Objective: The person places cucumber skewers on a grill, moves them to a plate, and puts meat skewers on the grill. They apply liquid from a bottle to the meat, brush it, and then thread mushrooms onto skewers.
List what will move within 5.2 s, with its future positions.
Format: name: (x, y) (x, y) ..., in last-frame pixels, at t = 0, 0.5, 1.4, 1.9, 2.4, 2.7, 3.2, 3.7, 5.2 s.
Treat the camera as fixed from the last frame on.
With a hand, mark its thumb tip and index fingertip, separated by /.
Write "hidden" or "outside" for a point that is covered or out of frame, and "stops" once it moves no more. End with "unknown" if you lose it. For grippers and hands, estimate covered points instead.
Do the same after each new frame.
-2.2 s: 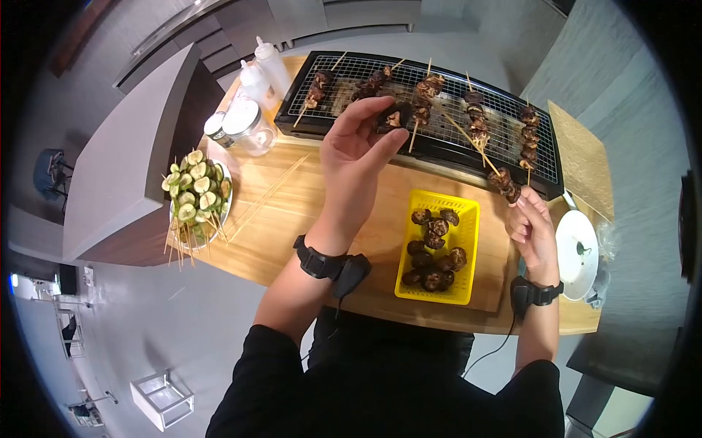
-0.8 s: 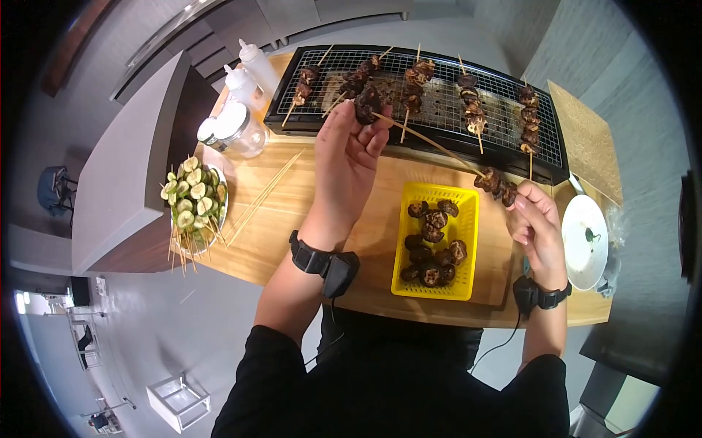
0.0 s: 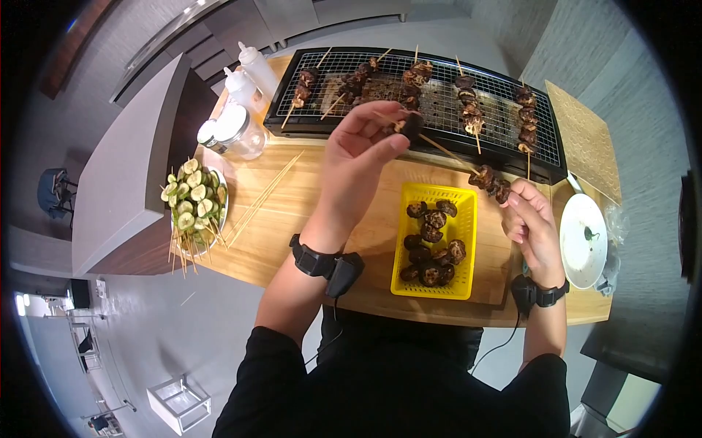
wooden skewer with mushrooms: (452, 155) (439, 177) (473, 135) (469, 132) (476, 132) (469, 142) (463, 146) (462, 151) hidden
dark shiitake mushroom: (409, 126) (460, 187) (500, 166) (498, 164) (501, 161) (495, 167) (488, 166) (484, 168) hidden
large brown shiitake mushroom: (456, 251) (456, 251) (456, 251) (454, 256) (465, 211) (418, 126) (376, 101) (379, 101) hidden
left hand: (398, 139)/(392, 105) (452, 208)/(461, 167) (456, 242)/(465, 230) (455, 251)/(461, 245) (455, 215)/(458, 202) (406, 139)/(401, 126) (365, 118)/(364, 110) (371, 121)/(362, 109) (448, 221)/(454, 211)
right hand: (512, 193)/(506, 203) (500, 203)/(495, 214) (527, 189)/(521, 200) (525, 188)/(519, 198) (528, 186)/(523, 196) (524, 189)/(520, 199) stops

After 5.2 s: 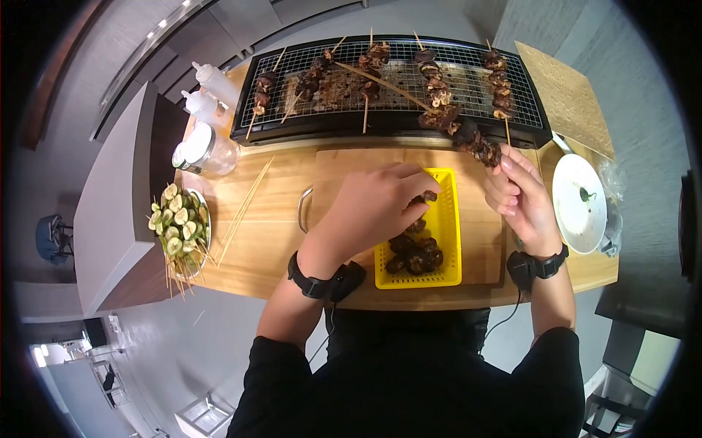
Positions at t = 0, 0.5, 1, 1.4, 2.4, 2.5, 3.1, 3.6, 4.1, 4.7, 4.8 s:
wooden skewer with mushrooms: hidden hidden hidden hidden (419, 131) (419, 130) (417, 133) (416, 134) (415, 135) (411, 141) (411, 143)
dark shiitake mushroom: hidden hidden hidden hidden (452, 145) (452, 145) (450, 147) (448, 149) (448, 149) (443, 156) (441, 158)
large brown shiitake mushroom: hidden hidden hidden hidden (427, 134) (427, 135) (425, 137) (423, 138) (423, 140) (419, 147) (418, 149)
small shiitake mushroom: (429, 197) (420, 210) (419, 212) (421, 180) (326, 106) (324, 106) (321, 104) (322, 103) (326, 103) (367, 123) (376, 129)
left hand: (425, 205)/(429, 194) (422, 215)/(435, 200) (413, 216)/(433, 200) (420, 191)/(432, 172) (303, 112)/(308, 85) (303, 112)/(305, 88) (304, 114)/(298, 88) (309, 115)/(299, 86) (321, 119)/(301, 86) (370, 143)/(341, 93) (381, 149)/(353, 96)

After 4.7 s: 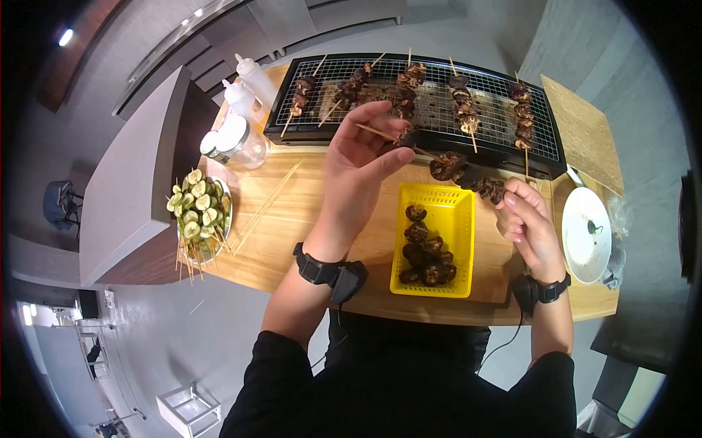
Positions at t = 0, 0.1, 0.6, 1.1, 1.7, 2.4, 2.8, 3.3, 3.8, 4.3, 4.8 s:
wooden skewer with mushrooms: (441, 160) (441, 162) (439, 162) (447, 154) (471, 128) (468, 128) (460, 135) (467, 135) (455, 135) (446, 147) (440, 150)
dark shiitake mushroom: (468, 177) (467, 178) (458, 177) (473, 174) (490, 149) (488, 150) (482, 155) (488, 155) (477, 152) (473, 166) (467, 169)
large brown shiitake mushroom: (448, 166) (446, 168) (442, 165) (455, 160) (475, 136) (472, 135) (466, 141) (472, 141) (462, 142) (457, 156) (450, 159)
small shiitake mushroom: (407, 138) (415, 144) (429, 152) (443, 148) (465, 121) (464, 124) (457, 130) (465, 131) (452, 132) (446, 144) (439, 149)
brown shiitake mushroom: (432, 245) (432, 245) (432, 245) (432, 245) (443, 247) (441, 166) (395, 130) (384, 118) (361, 105) stops
left hand: (408, 156)/(387, 107) (417, 163)/(397, 111) (425, 166)/(411, 120) (430, 169)/(418, 125) (429, 250)/(445, 243) (437, 182)/(438, 149) (401, 144)/(391, 113) (391, 135)/(373, 108) (338, 107)/(355, 94) (326, 104)/(353, 98) (332, 105)/(355, 95)
right hand: (509, 193)/(502, 205) (508, 194)/(501, 206) (502, 202)/(492, 206) (509, 197)/(498, 205) (525, 187)/(512, 192) (523, 187)/(512, 193) (517, 187)/(506, 192) (514, 186)/(505, 191) (511, 186)/(502, 194) (507, 193)/(499, 201) (505, 194)/(495, 204)

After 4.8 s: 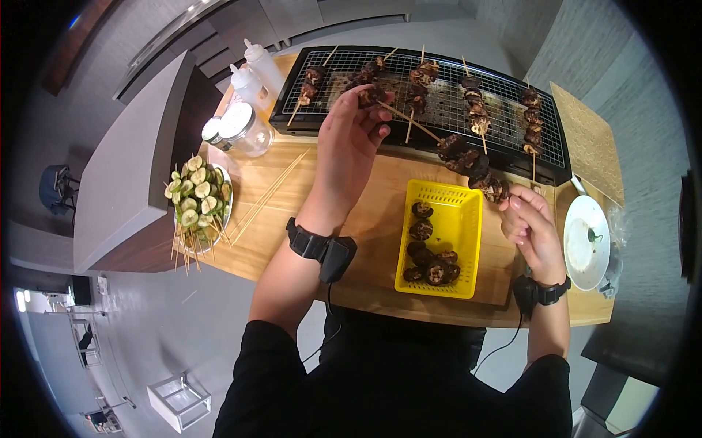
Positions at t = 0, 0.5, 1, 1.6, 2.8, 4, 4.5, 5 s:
wooden skewer with mushrooms: (452, 149) (452, 150) (452, 149) (451, 149) (451, 149) (452, 157) (461, 153) (584, 203)
dark shiitake mushroom: (478, 170) (479, 170) (478, 170) (478, 169) (477, 170) (474, 174) (481, 165) (589, 217)
large brown shiitake mushroom: (462, 159) (462, 159) (461, 158) (461, 158) (460, 159) (459, 166) (468, 157) (585, 205)
small shiitake mushroom: (451, 148) (451, 147) (450, 148) (450, 148) (449, 147) (445, 154) (451, 147) (580, 194)
brown shiitake mushroom: (372, 96) (376, 97) (380, 100) (385, 101) (404, 114) (428, 139) (433, 131) (576, 176)
left hand: (348, 95)/(371, 87) (354, 99)/(363, 85) (366, 105)/(367, 86) (375, 110)/(377, 82) (392, 128)/(390, 83) (425, 152)/(422, 103) (426, 149)/(424, 109) (419, 136)/(429, 114)
right hand: (513, 198)/(504, 206) (514, 197)/(503, 205) (514, 196)/(504, 205) (515, 197)/(505, 206) (513, 197)/(503, 206) (512, 199)/(502, 210) (520, 197)/(513, 208) (597, 261)/(587, 266)

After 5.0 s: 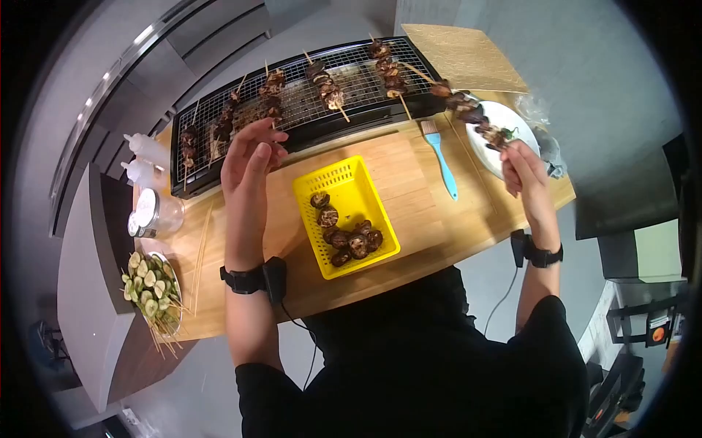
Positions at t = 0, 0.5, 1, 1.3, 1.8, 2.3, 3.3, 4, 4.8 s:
wooden skewer with mushrooms: (465, 107) (509, 135) (506, 138) (500, 136) stops
dark shiitake mushroom: (476, 116) (514, 140) (509, 143) (503, 140) stops
large brown shiitake mushroom: (466, 108) (509, 135) (505, 136) (500, 133) stops
small shiitake mushroom: (456, 102) (504, 129) (500, 129) stops
brown shiitake mushroom: (441, 89) (496, 119) (491, 120) stops
thin wooden skewer: (468, 155) (468, 155) (468, 155) (468, 155) (468, 155) (464, 155) (449, 140) (310, 121) (318, 110)
dark shiitake mushroom: (363, 228) (363, 228) (363, 228) (363, 228) (363, 228) (362, 227) (349, 180) (255, 141) (255, 133)
left hand: (265, 144)/(269, 121) (264, 144)/(272, 128) (272, 145)/(278, 133) (288, 147)/(291, 137) (318, 167)/(318, 159) (360, 240)/(363, 223) (338, 179)/(326, 175) (245, 148)/(242, 140) (237, 142)/(246, 128)
right hand: (512, 149)/(504, 160) (539, 172)/(534, 172) (530, 173)/(532, 173) (525, 171)/(528, 171) (486, 181)/(487, 178) (489, 193)/(496, 192) (479, 199)/(481, 195) (382, 152)/(372, 145) (381, 148)/(373, 143)

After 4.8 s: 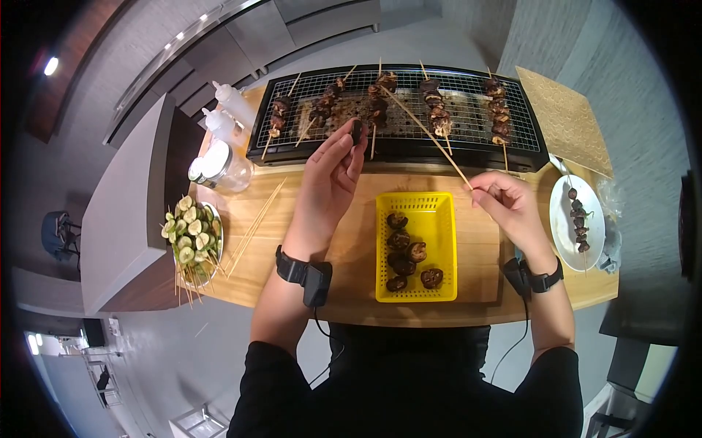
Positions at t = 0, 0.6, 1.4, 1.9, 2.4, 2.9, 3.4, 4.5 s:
thin wooden skewer: (431, 137) (413, 159) (408, 165) (413, 178) (402, 198) (426, 129) (427, 124) (402, 155)
dark shiitake mushroom: (356, 131) (342, 128) (345, 129) (394, 155) (438, 210) (471, 179) (474, 176) (469, 190)
round brown shiitake mushroom: (417, 252) (417, 252) (417, 252) (417, 252) (417, 252) (417, 252) (419, 244) (328, 137)
left hand: (338, 136)/(351, 124) (319, 130)/(340, 127) (322, 134)/(342, 121) (382, 169)/(385, 151) (427, 227)/(436, 204) (430, 258)/(435, 242) (426, 251)/(433, 236) (298, 130)/(320, 122)
right hand: (475, 195)/(469, 187) (471, 207)/(463, 200) (474, 211)/(466, 204) (473, 212)/(464, 203) (465, 227)/(454, 218) (486, 189)/(475, 193) (486, 184)/(476, 188) (483, 193)/(476, 198)

